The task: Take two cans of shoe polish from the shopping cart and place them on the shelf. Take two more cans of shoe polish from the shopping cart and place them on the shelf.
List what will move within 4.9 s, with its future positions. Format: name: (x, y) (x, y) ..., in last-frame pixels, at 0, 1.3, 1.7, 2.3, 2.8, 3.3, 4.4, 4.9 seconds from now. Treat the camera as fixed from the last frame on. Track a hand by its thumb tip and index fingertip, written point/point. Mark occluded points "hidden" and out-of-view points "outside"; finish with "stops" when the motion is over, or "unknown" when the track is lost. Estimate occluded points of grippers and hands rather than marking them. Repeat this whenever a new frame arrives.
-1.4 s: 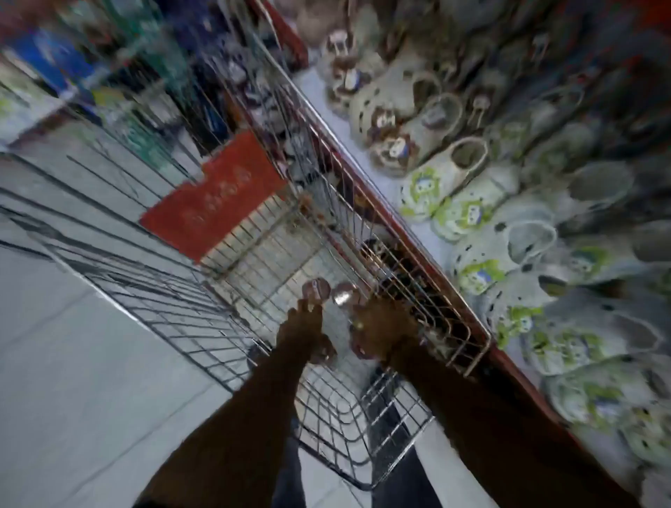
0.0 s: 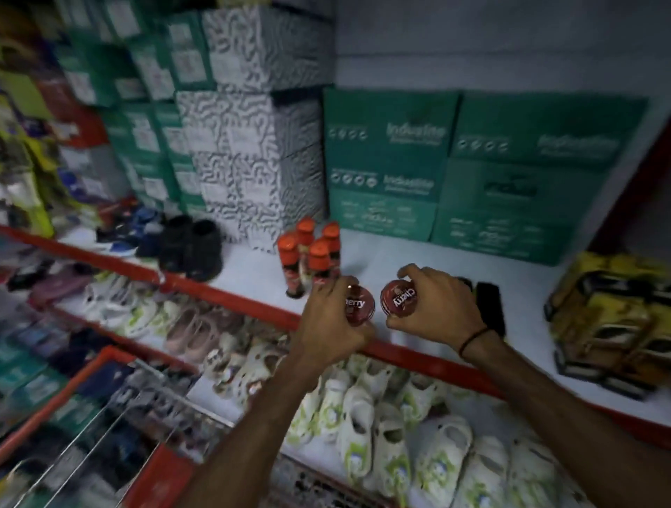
round Cherry shoe polish tin: (358, 305) (388, 279) stops
round Cherry shoe polish tin: (399, 297) (422, 286) stops
round Cherry shoe polish tin: outside outside outside outside (182, 499) (317, 314) (389, 300) (388, 303)
round Cherry shoe polish tin: outside outside outside outside (234, 472) (365, 306) (421, 305) (421, 309)
left hand: (367, 328)/(357, 293) (307, 347)/(309, 339) outside outside outside/(184, 490) (332, 335)/(318, 309) (385, 299)/(393, 282) (372, 295)/(391, 280)
right hand: (386, 321)/(399, 281) (334, 324)/(335, 312) outside/(260, 490) outside (228, 507)/(236, 460) (348, 326)/(371, 298) (411, 303)/(421, 295) (416, 298)/(420, 284)

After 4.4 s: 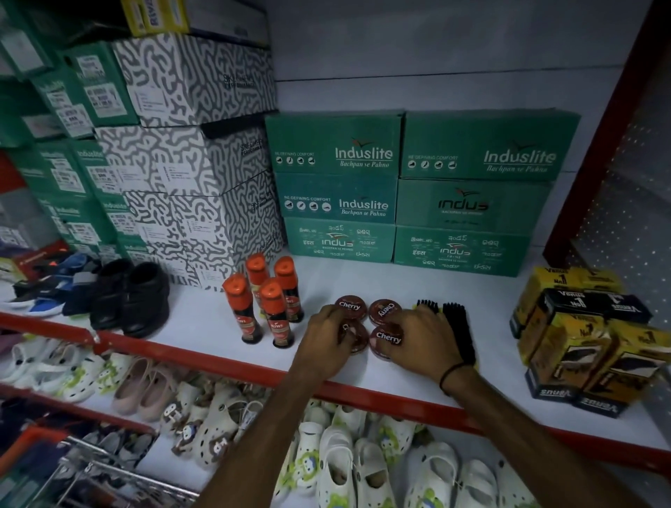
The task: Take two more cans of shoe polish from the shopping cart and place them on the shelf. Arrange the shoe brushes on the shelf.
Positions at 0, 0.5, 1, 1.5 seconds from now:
yellow shoe brush with black bristles: (427, 312) (427, 312) (427, 312) (433, 335)
left hand: (349, 335)/(356, 315) (336, 331)/(355, 311) (338, 328)/(354, 308) (397, 344)/(400, 311)
right hand: (377, 338)/(387, 326) (382, 329)/(386, 312) (380, 329)/(386, 312) (425, 324)/(435, 296)

